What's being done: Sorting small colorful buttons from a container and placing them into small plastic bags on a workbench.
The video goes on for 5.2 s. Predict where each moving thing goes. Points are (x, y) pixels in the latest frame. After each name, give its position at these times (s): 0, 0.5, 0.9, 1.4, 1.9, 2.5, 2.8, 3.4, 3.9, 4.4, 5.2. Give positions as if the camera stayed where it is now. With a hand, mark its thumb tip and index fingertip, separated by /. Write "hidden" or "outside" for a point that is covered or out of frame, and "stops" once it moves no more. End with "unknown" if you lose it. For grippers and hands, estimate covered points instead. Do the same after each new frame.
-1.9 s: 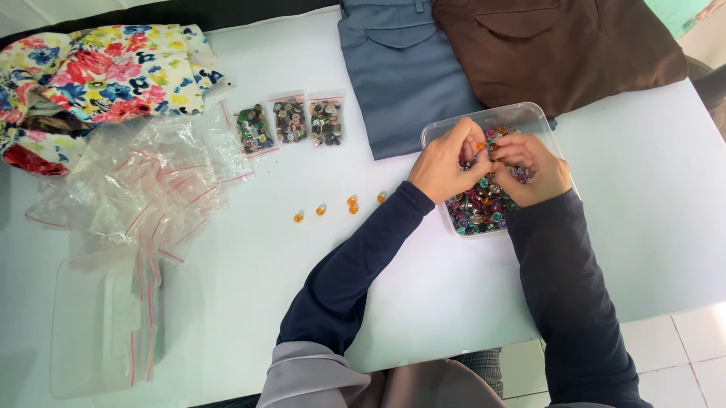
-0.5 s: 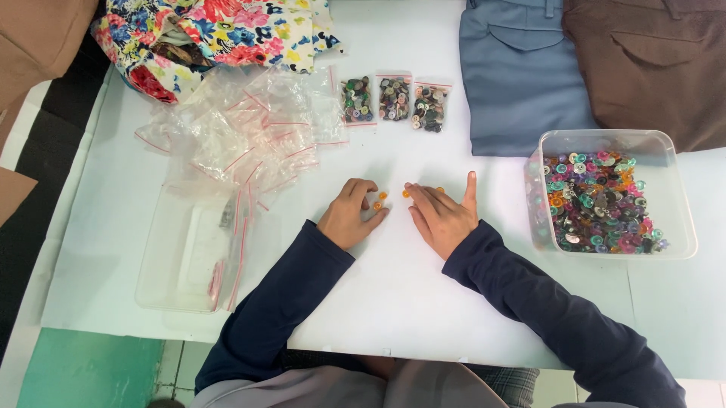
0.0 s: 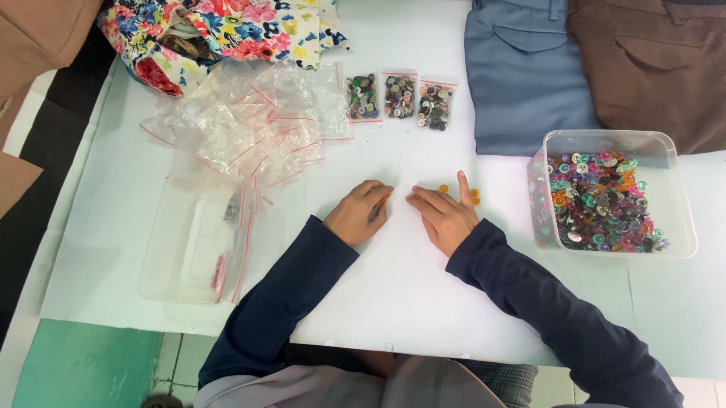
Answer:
left hand: (382, 206)/(392, 190) (381, 209)/(394, 187) (387, 208)/(398, 189) (381, 208)/(396, 189) (387, 205)/(397, 192) (392, 207)/(400, 187) (399, 206)/(408, 188) (566, 244)/(563, 175) (545, 225)/(560, 182) (580, 182)/(582, 166) (610, 150)/(587, 159)
right hand: (423, 208)/(408, 199) (433, 208)/(415, 196) (427, 205)/(414, 194) (427, 208)/(408, 197) (426, 207)/(414, 196) (427, 205)/(418, 189) (479, 212)/(469, 197) (551, 243)/(571, 174) (550, 226)/(559, 184) (598, 194)/(597, 168) (614, 184)/(612, 168)

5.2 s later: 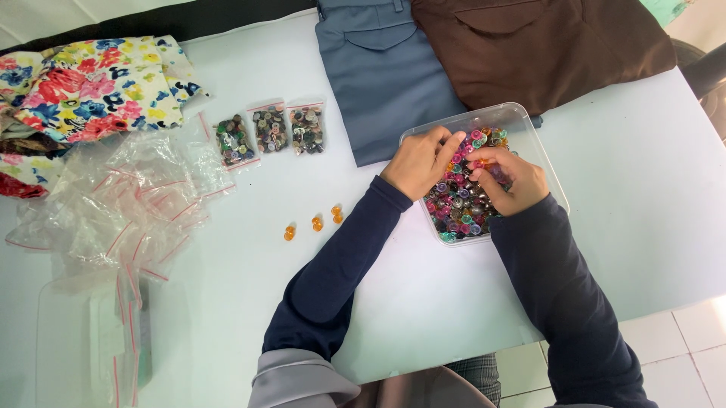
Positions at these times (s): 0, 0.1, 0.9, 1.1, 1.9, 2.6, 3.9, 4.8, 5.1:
left hand: (460, 136)/(451, 146) (462, 137)/(451, 148) (451, 166)/(452, 161) (456, 161)/(462, 149) (310, 257)/(319, 246) (255, 248)/(249, 236) (201, 280)/(181, 255) (227, 262)/(280, 264) (279, 238)/(316, 245)
right hand: (475, 167)/(466, 154) (475, 168)/(467, 155) (471, 172)/(468, 154) (479, 161)/(468, 154) (350, 306)/(349, 306) (259, 242)/(239, 227) (195, 262)/(172, 243) (302, 256)/(297, 256) (289, 249)/(285, 249)

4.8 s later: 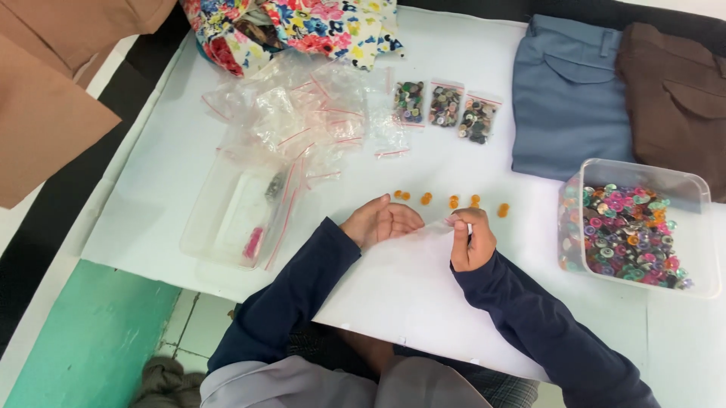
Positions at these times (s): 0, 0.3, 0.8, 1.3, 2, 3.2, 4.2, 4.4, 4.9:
small clear zip bag: (437, 230) (433, 238) (430, 221) (424, 223) (377, 165) (415, 222) (415, 221) (415, 223) (403, 192)
pair of orange buttons: (402, 195) (402, 195) (402, 195) (402, 195) (402, 195) (439, 201) (417, 229) (412, 225) (401, 217)
left hand: (387, 196)/(420, 220) (439, 197)/(457, 219) (431, 199)/(446, 218) (433, 207)/(449, 218) (355, 136)/(395, 134) (414, 197)/(447, 211) (419, 200)/(450, 213) (423, 200)/(456, 210) (395, 162)/(425, 165)
right hand: (462, 220)/(452, 219) (457, 209)/(450, 207) (446, 212)/(449, 201) (449, 215)/(447, 217) (416, 225)/(406, 207) (442, 202)/(436, 191) (429, 215)/(439, 223) (421, 234)/(438, 230) (448, 180)/(453, 167)

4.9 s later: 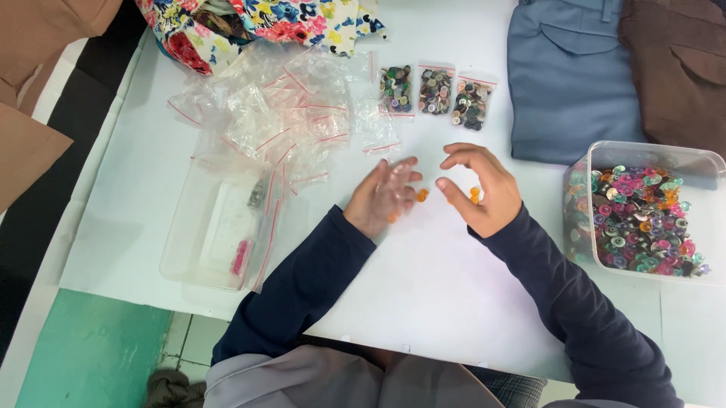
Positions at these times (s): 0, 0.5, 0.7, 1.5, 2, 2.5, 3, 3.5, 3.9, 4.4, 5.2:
small clear zip bag: (392, 193) (384, 185) (398, 199) (396, 196) (407, 224) (404, 212) (406, 223) (409, 216) (410, 218) (413, 216) (424, 179)
pair of orange buttons: (422, 195) (436, 184) (443, 178) hidden hidden hidden hidden hidden hidden hidden hidden
pair of orange buttons: (451, 197) (451, 197) (451, 197) (439, 198) (432, 199) hidden hidden hidden hidden hidden hidden
pair of orange buttons: (474, 195) (474, 195) (474, 195) hidden hidden (461, 201) (430, 198) hidden hidden hidden hidden
pair of orange buttons: (505, 202) (505, 202) hidden hidden hidden hidden hidden hidden (463, 185) hidden hidden
left hand: (380, 162)/(414, 161) (367, 151)/(410, 160) (391, 170)/(424, 174) (386, 161)/(418, 172) (416, 196)/(438, 204) (403, 170)/(435, 195) (418, 193)/(441, 206) (410, 180)/(439, 207) (413, 183)/(441, 208) (408, 184)/(441, 204) (411, 185)/(416, 166)
right hand: (438, 181)/(443, 167) (419, 203)/(414, 203) (438, 184)/(432, 177) (446, 200)/(442, 193) (429, 206)/(420, 192) (463, 206)/(461, 199) (434, 203)/(428, 194) (500, 201)/(500, 189) (456, 188)/(456, 183) (433, 188)/(435, 176) (426, 196)/(426, 190)

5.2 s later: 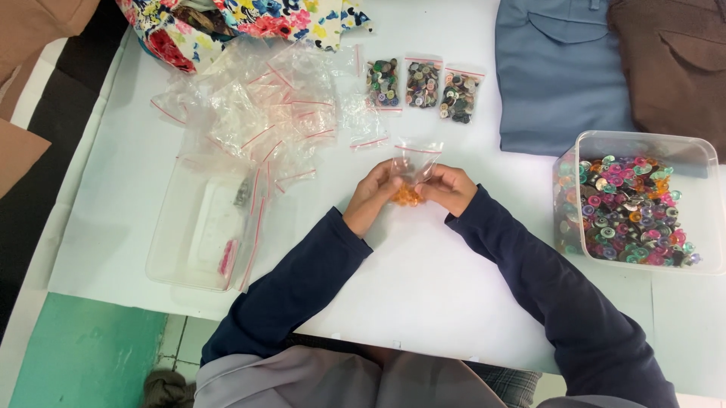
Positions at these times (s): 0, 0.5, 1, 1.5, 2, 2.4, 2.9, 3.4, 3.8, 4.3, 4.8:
small clear zip bag: (413, 172) (416, 168) (422, 171) (427, 184) (420, 181) (411, 169) (422, 172) (422, 170) (427, 170) (425, 167) (430, 183)
left hand: (399, 178)/(405, 159) (410, 186)/(410, 178) (412, 195)/(410, 183) (411, 195)/(411, 184) (414, 201)/(408, 179) (416, 201)/(408, 184) (412, 198)/(402, 189) (416, 202)/(409, 193) (416, 202)/(409, 193) (412, 194)/(408, 190) (412, 192)/(410, 190)
right hand: (415, 189)/(416, 184) (419, 189)/(417, 177) (421, 193)/(418, 181) (421, 192)/(418, 178) (422, 190)/(421, 168) (427, 184)/(421, 171) (426, 191)/(424, 173) (423, 193)/(420, 172) (423, 192)/(421, 170) (425, 178)/(419, 165) (421, 192)/(417, 178)

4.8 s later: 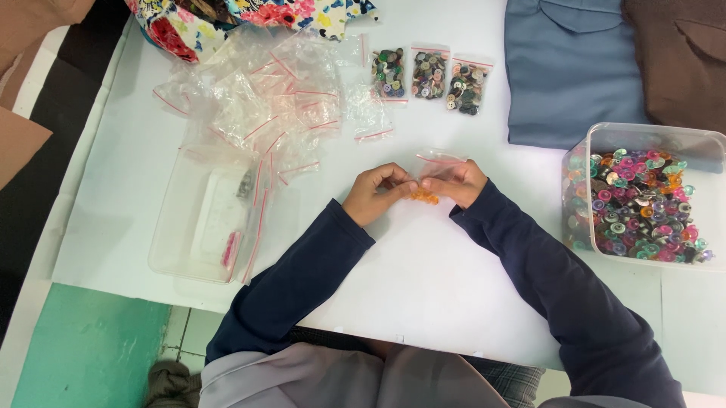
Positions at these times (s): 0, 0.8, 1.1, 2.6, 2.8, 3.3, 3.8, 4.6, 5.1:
small clear zip bag: (433, 177) (430, 175) (430, 176) (422, 172) (421, 170) (421, 170) (425, 167) (430, 170) (428, 163)
left hand: (415, 186)/(413, 184) (411, 200)/(411, 184) (413, 202)/(412, 187) (421, 205)/(414, 184) (423, 202)/(415, 182) (421, 203)/(411, 184) (416, 183)/(412, 184) (423, 202)/(418, 181) (420, 197)/(414, 180)

